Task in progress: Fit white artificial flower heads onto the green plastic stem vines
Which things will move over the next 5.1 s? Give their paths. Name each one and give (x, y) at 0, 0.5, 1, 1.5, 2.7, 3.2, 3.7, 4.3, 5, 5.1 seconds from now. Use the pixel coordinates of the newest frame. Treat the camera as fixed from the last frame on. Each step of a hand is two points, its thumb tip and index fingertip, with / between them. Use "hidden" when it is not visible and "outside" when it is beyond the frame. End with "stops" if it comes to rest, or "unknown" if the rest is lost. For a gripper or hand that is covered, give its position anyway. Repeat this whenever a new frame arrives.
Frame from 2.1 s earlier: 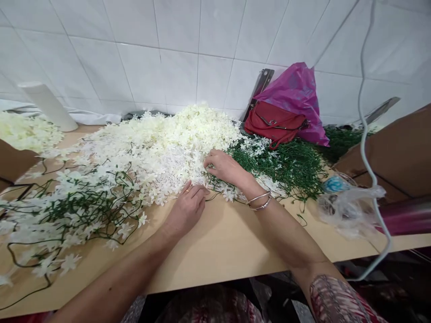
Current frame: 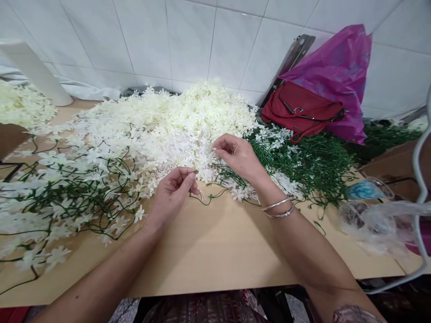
bent green plastic stem: (199, 196) (189, 194) (188, 183) (186, 179) (187, 179) (188, 180) (190, 180) (192, 182) (194, 177) (195, 178)
white artificial flower head: (213, 148) (199, 171) (197, 175) (196, 175) (196, 177) (199, 172) (202, 172) (203, 172) (207, 172) (207, 172)
right hand: (217, 151)/(214, 150) (204, 169)/(203, 172) (202, 176)/(197, 177) (199, 178)/(201, 180) (200, 177)/(197, 182) (201, 175)/(203, 168) (203, 176)/(202, 167) (199, 175)/(202, 168) (204, 170)/(207, 172) (206, 169)/(209, 172)

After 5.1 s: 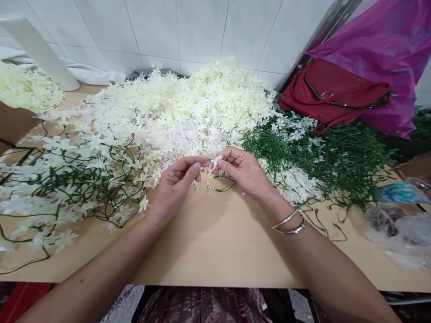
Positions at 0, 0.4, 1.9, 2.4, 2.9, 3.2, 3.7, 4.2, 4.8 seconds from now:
bent green plastic stem: (201, 170) (205, 167) (194, 194) (194, 196) (195, 196) (195, 196) (197, 220) (197, 211) (197, 211)
white artificial flower head: (215, 163) (215, 166) (208, 170) (213, 172) (210, 173) (208, 172) (224, 204) (224, 211) (224, 211)
curved green plastic stem: (226, 188) (226, 188) (226, 188) (226, 188) (226, 188) (226, 188) (225, 186) (211, 180) (197, 181)
left hand: (202, 163)/(207, 159) (206, 164)/(206, 159) (207, 169)/(207, 170) (211, 169)/(210, 174) (210, 170)/(207, 176) (210, 169)/(207, 175) (222, 195)/(223, 198) (210, 173)/(210, 168) (204, 164)/(200, 163)
right hand: (214, 161)/(217, 163) (213, 165)/(215, 166) (205, 170)/(211, 173) (211, 172)/(212, 175) (207, 172)/(209, 176) (204, 171)/(209, 176) (221, 175)/(219, 176) (208, 165)/(210, 168) (219, 185)/(214, 190)

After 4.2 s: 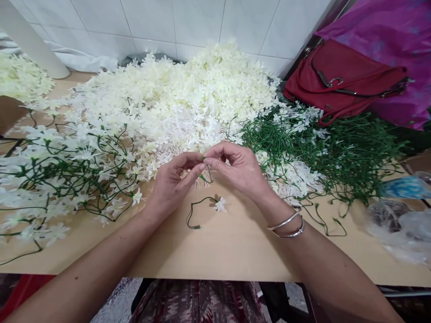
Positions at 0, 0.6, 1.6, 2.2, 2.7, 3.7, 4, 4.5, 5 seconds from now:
curved green plastic stem: (207, 173) (191, 174) (199, 177) (197, 174) (197, 172) (191, 164) (191, 171) (186, 165) (186, 163)
white artificial flower head: hidden hidden (208, 163) (223, 150) (215, 155) (206, 156) (206, 156) (201, 156) (201, 157)
left hand: (206, 165)/(206, 160) (199, 157)/(195, 155) (202, 162)/(198, 161) (195, 164)/(194, 160) (204, 167)/(210, 166) (201, 159)/(203, 155) (205, 166)/(202, 157) (197, 159)/(197, 160) (196, 160)/(198, 161)
right hand: (204, 157)/(206, 160) (216, 178)/(211, 184) (218, 160)/(214, 165) (222, 145)/(228, 144) (217, 147)/(217, 147) (202, 161)/(203, 148) (202, 155)/(206, 155) stops

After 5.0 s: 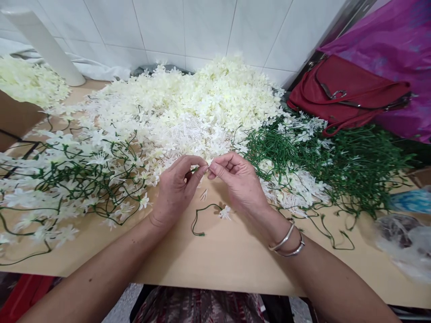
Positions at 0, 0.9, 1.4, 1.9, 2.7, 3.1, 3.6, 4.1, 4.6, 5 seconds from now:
curved green plastic stem: (194, 170) (196, 168) (195, 168) (196, 167) hidden hidden hidden (199, 185) (196, 171) (195, 168)
left hand: (204, 167)/(205, 169) (206, 164)/(205, 163) (213, 166)/(208, 164) (210, 167)/(208, 166) (210, 167)/(207, 163) (213, 173)/(207, 166) (210, 168)/(206, 169) (213, 170)/(206, 168) (210, 165)/(205, 165) (211, 166)/(205, 167)

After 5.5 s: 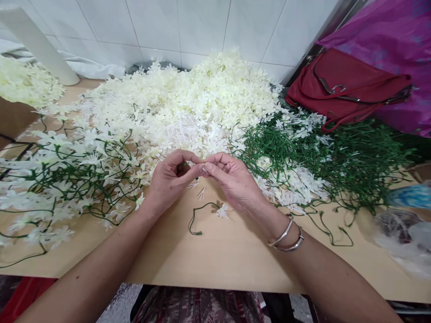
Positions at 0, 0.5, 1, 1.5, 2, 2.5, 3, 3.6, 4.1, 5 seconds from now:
curved green plastic stem: (191, 166) (190, 166) (190, 166) (191, 166) (192, 167) (192, 168) (200, 167) (201, 169) (203, 181) (206, 185)
white artificial flower head: (203, 167) (205, 164) (205, 168) (205, 166) (207, 164) (206, 164) (212, 161) (209, 165) stops
left hand: (207, 167)/(201, 166) (211, 170)/(204, 165) (206, 166)/(202, 165) (203, 164)/(201, 164) (204, 163)/(201, 164) (202, 163)/(199, 163) (203, 159)/(207, 155) (206, 162)/(204, 163) (208, 167)/(203, 169) (208, 167)/(203, 170)
right hand: (201, 163)/(205, 164) (205, 161)/(209, 159) (204, 162)/(206, 164) (202, 163)/(205, 164) (204, 165)/(203, 165) (208, 162)/(208, 162) (217, 158)/(214, 160) (213, 162)/(216, 164) (212, 167)/(212, 172) (207, 166)/(223, 167)

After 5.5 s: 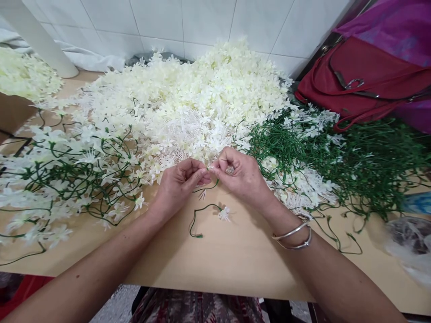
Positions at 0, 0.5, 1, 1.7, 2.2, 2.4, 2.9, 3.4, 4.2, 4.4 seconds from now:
curved green plastic stem: (208, 187) (205, 183) (207, 187) (208, 189) (192, 181) (197, 193) (204, 196) stops
white artificial flower head: (211, 167) (210, 161) (211, 166) (210, 172) (200, 163) (210, 176) (228, 204) stops
left hand: (211, 167)/(204, 171) (210, 163)/(205, 167) (211, 166)/(207, 170) (210, 169)/(206, 173) (197, 156)/(194, 160) (209, 172)/(206, 175) (200, 163)/(204, 159) (197, 162)/(197, 163) (208, 167)/(204, 161) (210, 168)/(206, 164)
right hand: (212, 168)/(227, 173) (214, 160)/(219, 155) (211, 166)/(213, 163) (210, 171)/(211, 173) (220, 170)/(224, 172) (227, 175)/(223, 180) (226, 163)/(227, 166) (216, 163)/(217, 163) (210, 164)/(217, 160) (210, 164)/(216, 154)

